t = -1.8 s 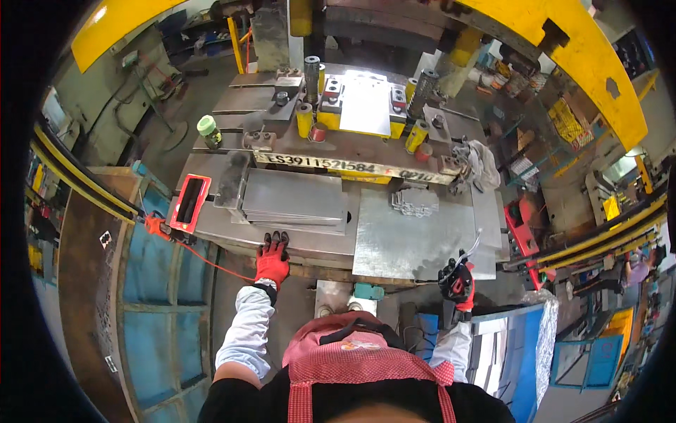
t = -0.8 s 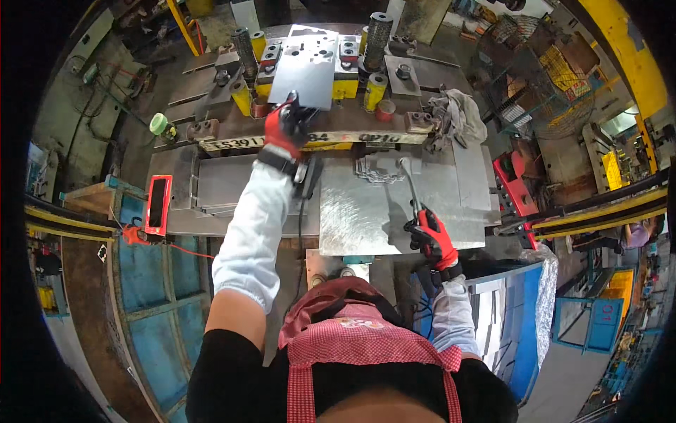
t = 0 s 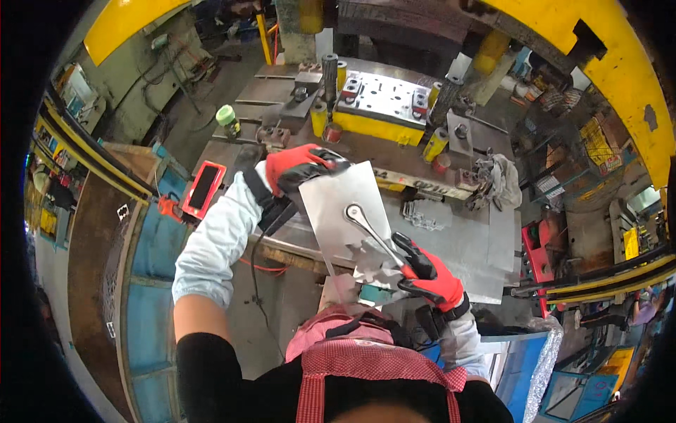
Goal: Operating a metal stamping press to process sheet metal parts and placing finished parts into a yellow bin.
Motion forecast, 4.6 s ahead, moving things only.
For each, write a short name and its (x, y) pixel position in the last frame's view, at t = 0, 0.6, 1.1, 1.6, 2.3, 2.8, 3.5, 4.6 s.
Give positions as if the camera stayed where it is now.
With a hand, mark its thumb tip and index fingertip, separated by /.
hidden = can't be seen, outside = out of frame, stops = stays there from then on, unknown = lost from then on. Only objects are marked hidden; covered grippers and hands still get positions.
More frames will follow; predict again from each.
metal pickup wand with round tip: (378, 238) (397, 116) (468, 252) (474, 262) (474, 260) (473, 259) (408, 124) (449, 235)
rectangular steel sheet: (351, 227) (385, 128) (385, 119) (386, 118) (385, 116) (382, 122) (379, 132) hidden
small stamped metal part: hidden hidden hidden hidden hidden hidden (380, 103) (430, 213)
left hand: (319, 175)/(335, 170) (360, 149)/(380, 149) (364, 148)/(379, 149) (363, 148)/(378, 149) (360, 145)/(377, 148) (361, 146)/(379, 147) (357, 163)/(376, 166) (154, 238)/(162, 230)
right hand: (409, 283)/(401, 241) (405, 142)/(403, 132) (458, 260)/(457, 260) (458, 269)/(456, 274) (460, 268)/(457, 272) (458, 268)/(456, 270) (414, 160)/(415, 150) (449, 261)/(447, 257)

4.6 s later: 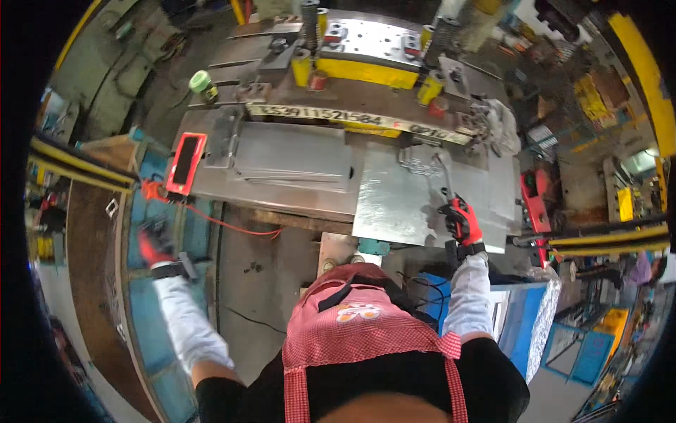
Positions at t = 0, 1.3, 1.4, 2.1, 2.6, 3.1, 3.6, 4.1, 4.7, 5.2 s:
metal pickup wand with round tip: (448, 182) (421, 158) (417, 138) (411, 124) (457, 159) (466, 202) (466, 202) (464, 200) (468, 196) (393, 49)
rectangular steel sheet: (290, 151) (370, 76) (370, 64) (371, 59) (365, 65) (365, 66) (367, 65) (368, 67) (369, 69) (369, 77)
left hand: (143, 230)/(149, 219) (332, 91)/(343, 92) (338, 76)/(347, 77) (344, 91)/(356, 94) (346, 87)/(357, 89) (344, 87)/(356, 89) (344, 87)/(354, 90) (334, 91)/(347, 91) (345, 88)/(355, 88) (346, 92)/(355, 94)
right hand: (450, 209)/(447, 204) (430, 215)/(420, 186) (427, 189)/(417, 176) (418, 169)/(410, 164) (443, 188)/(438, 186) (449, 216)/(450, 217) (447, 216)/(451, 216) (447, 214)/(447, 219) (449, 209)/(454, 204) (397, 71)/(388, 68)

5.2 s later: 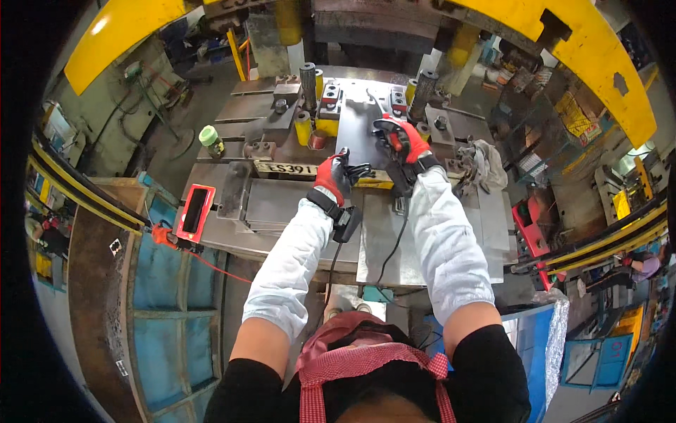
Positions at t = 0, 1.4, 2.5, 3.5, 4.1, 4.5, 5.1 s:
metal pickup wand with round tip: (380, 108) (457, 237) (457, 237) (471, 239) (382, 105) (443, 216) (372, 234)
rectangular steel sheet: (361, 135) (359, 111) (359, 111) (359, 111) (359, 111) (350, 116) (328, 235)
small stamped metal part: (362, 95) (417, 204) (417, 204) (417, 204) hidden hidden hidden
small stamped metal part: hidden hidden hidden hidden (366, 97) (429, 191) (416, 204)
left hand: (341, 150)/(349, 151) (297, 265)/(290, 243) (287, 270)/(287, 249) (287, 271)/(283, 253) (364, 145)/(375, 147) (340, 155)/(340, 148) (312, 182)/(312, 185)
right hand: (384, 128)/(377, 126) (445, 253)/(444, 256) (445, 252)/(443, 256) (453, 259)/(454, 248) (388, 117)/(382, 117) (449, 253)/(448, 229) (406, 269)/(403, 227)

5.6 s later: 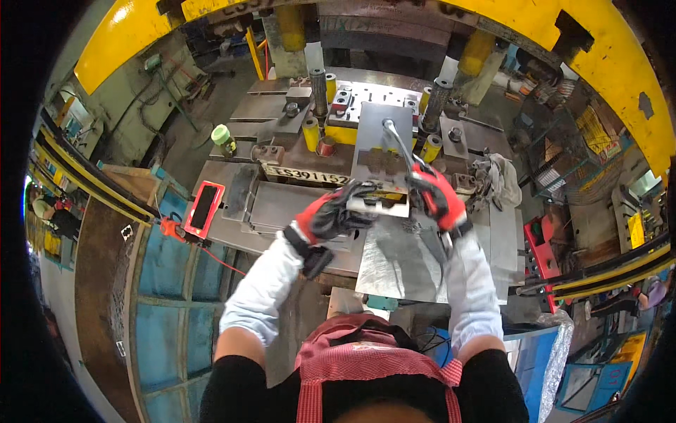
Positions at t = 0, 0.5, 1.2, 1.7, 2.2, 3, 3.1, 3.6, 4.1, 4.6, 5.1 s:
metal pickup wand with round tip: (401, 148) (406, 138) (475, 260) (476, 260) (476, 260) (475, 259) (475, 260) (408, 142) (435, 240) (447, 235) (362, 211)
rectangular steel sheet: (382, 157) (365, 131) (372, 127) (371, 127) (372, 129) (371, 127) (370, 129) (371, 147) (245, 293) hidden hidden
small stamped metal part: hidden hidden hidden hidden hidden hidden hidden (373, 116) (407, 216) (423, 217) (423, 219)
left hand: (345, 190)/(370, 189) (338, 159)/(357, 161) (344, 155)/(362, 159) (343, 154)/(361, 158) (344, 155)/(364, 159) (343, 154)/(362, 157) (344, 153)/(363, 157) (342, 179)/(361, 181) (205, 318)/(208, 305) (140, 262)/(144, 258) (313, 285)/(324, 281)
right hand: (416, 177)/(410, 165) (402, 159)/(407, 143) (460, 272)/(459, 276) (462, 271)/(459, 275) (462, 272)/(460, 275) (464, 269)/(459, 274) (464, 269)/(460, 275) (415, 179)/(414, 172) (443, 276)/(440, 257) (458, 267)/(454, 262) (384, 236)/(382, 229)

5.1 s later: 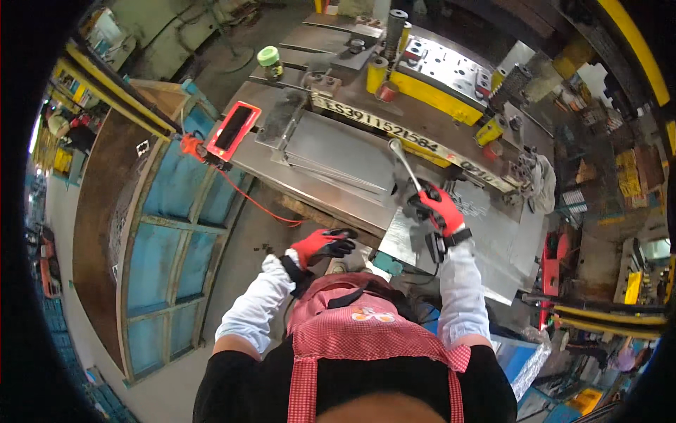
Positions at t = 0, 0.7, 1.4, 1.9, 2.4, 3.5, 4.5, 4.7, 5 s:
metal pickup wand with round tip: (408, 169) (397, 237) (447, 152) (487, 171) (498, 245) stops
rectangular steel sheet: (340, 151) (340, 171) (446, 100) (438, 96) stops
left hand: (339, 232)/(350, 231) (341, 206)/(346, 196) (416, 93)/(427, 98) (413, 113)/(422, 120) (414, 112)/(423, 118) stops
right hand: (424, 201)/(422, 193) (425, 269)/(417, 249) (459, 198)/(452, 183) (475, 209)/(473, 210) (481, 250)/(478, 255) stops

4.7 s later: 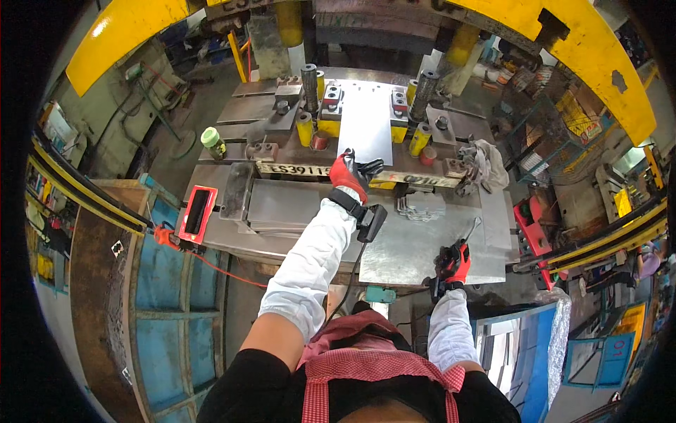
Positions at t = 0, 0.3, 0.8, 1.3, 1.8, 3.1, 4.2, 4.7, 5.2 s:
metal pickup wand with round tip: (471, 233) (470, 233) (468, 234) (471, 234) (390, 105) (483, 238) (478, 245) stops
small stamped metal part: hidden hidden hidden hidden (367, 95) (424, 203) stops
left hand: (347, 147)/(360, 149) (346, 147)/(359, 149) (349, 149)/(363, 148) (351, 147)/(363, 150) (353, 154)/(363, 160) (328, 185)/(333, 178) (288, 266)/(287, 248) stops
right hand: (457, 246)/(458, 247) (457, 245)/(456, 249) (454, 246)/(456, 246) (454, 247)/(455, 245) (405, 133)/(401, 123) (468, 259)/(469, 253) (465, 258)/(465, 260) stops

